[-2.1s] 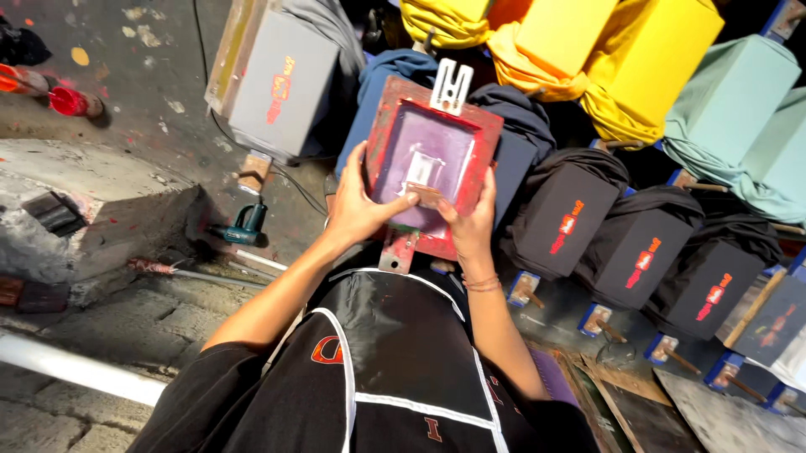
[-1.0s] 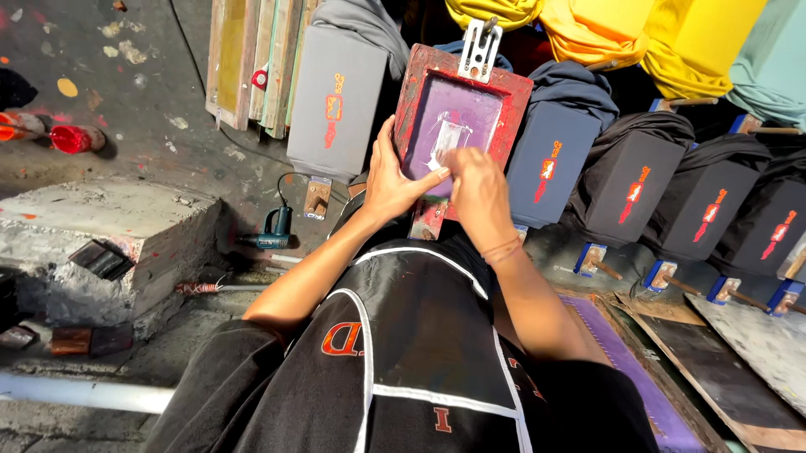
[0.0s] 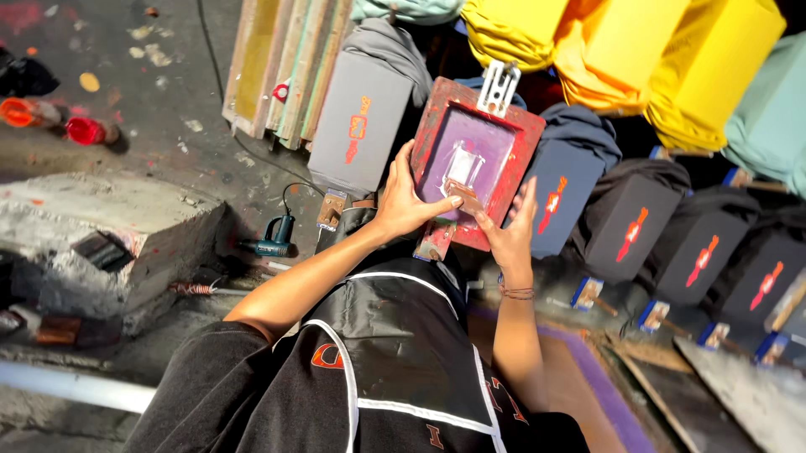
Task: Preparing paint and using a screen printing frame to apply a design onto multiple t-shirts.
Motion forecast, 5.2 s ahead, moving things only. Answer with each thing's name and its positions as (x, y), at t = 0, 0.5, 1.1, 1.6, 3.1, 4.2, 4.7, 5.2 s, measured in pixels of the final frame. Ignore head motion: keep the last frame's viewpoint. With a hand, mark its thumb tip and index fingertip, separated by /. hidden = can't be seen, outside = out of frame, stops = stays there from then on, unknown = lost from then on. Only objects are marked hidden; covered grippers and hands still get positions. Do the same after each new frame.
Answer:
small red screen printing frame: (470, 162) (415, 149) (356, 116) (359, 119) (349, 115) (352, 124) stops
small wooden squeegee: (463, 196) (410, 183) (352, 151) (355, 153) (344, 156) (346, 150) (346, 162) (345, 171)
left hand: (460, 201)/(410, 135) (405, 187)/(350, 124) (333, 143)/(288, 82) (337, 154)/(290, 87) (335, 158)/(291, 88) (320, 140)/(291, 102) (311, 134)/(293, 103) (308, 131)/(292, 100)
right hand: (470, 212)/(532, 174) (428, 192)/(477, 151) (368, 159)/(422, 130) (378, 168)/(433, 136) (343, 178)/(412, 124) (362, 163)/(348, 151) (355, 175)/(348, 164) (358, 183)/(345, 171)

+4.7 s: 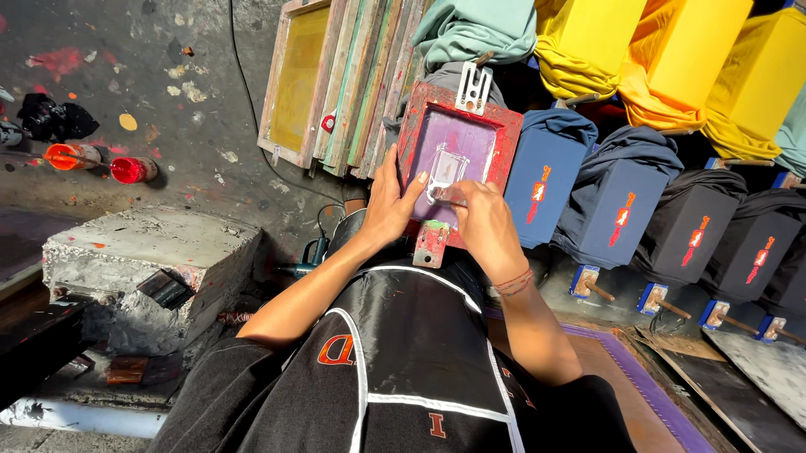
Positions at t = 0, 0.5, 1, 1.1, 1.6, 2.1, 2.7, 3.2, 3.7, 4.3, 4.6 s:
small red screen printing frame: (455, 161) (455, 161) (456, 163) (455, 161) (454, 164) (454, 165) (456, 164) (457, 162) (454, 165) (453, 173) (562, 212)
small wooden squeegee: (447, 195) (446, 203) (448, 197) (448, 197) (460, 174) (457, 163) (448, 187) (442, 211) (439, 221) outside outside
left hand: (428, 175)/(394, 144) (427, 173)/(393, 142) (426, 173)/(392, 142) (424, 174)/(393, 143) (424, 174)/(393, 143) (422, 174)/(393, 143) (422, 173)/(393, 142) (421, 171)/(394, 140) (417, 171)/(394, 139) (426, 174)/(400, 147) (527, 220)/(496, 174)
right hand: (455, 206)/(448, 197) (457, 213)/(445, 203) (463, 210)/(450, 197) (462, 212)/(449, 201) (458, 181)/(456, 176) (462, 176)/(455, 173) (459, 199)/(446, 179) (451, 228)/(441, 206) (445, 249)/(439, 216) (507, 199)/(503, 188) (612, 252)/(601, 222)

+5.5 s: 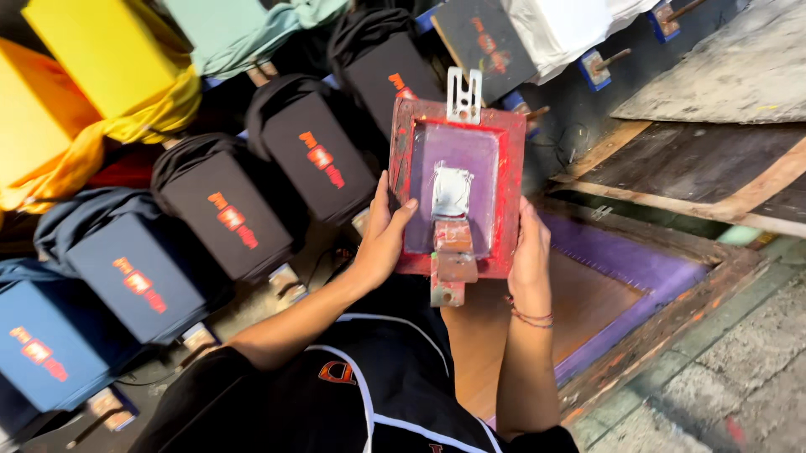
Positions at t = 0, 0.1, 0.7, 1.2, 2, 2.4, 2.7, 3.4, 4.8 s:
small red screen printing frame: (456, 187) (490, 148) outside outside outside outside outside hidden hidden
teal heat gun: (235, 419) (235, 419) (235, 419) (235, 419) (235, 419) (235, 419) (235, 419) (235, 419) (257, 425)
left hand: (417, 202)/(386, 171) (454, 159)/(418, 135) outside/(524, 8) outside/(532, 12) (588, 8)/(542, 16) (637, 117)/(639, 120) (555, 249)/(552, 248) (386, 416)/(379, 416) (256, 390)/(264, 388)
right hand: (525, 206)/(508, 185) (561, 155)/(541, 138) outside outside outside (737, 73)/(710, 75) (572, 270)/(573, 268) (355, 443)/outside (259, 398)/(247, 404)

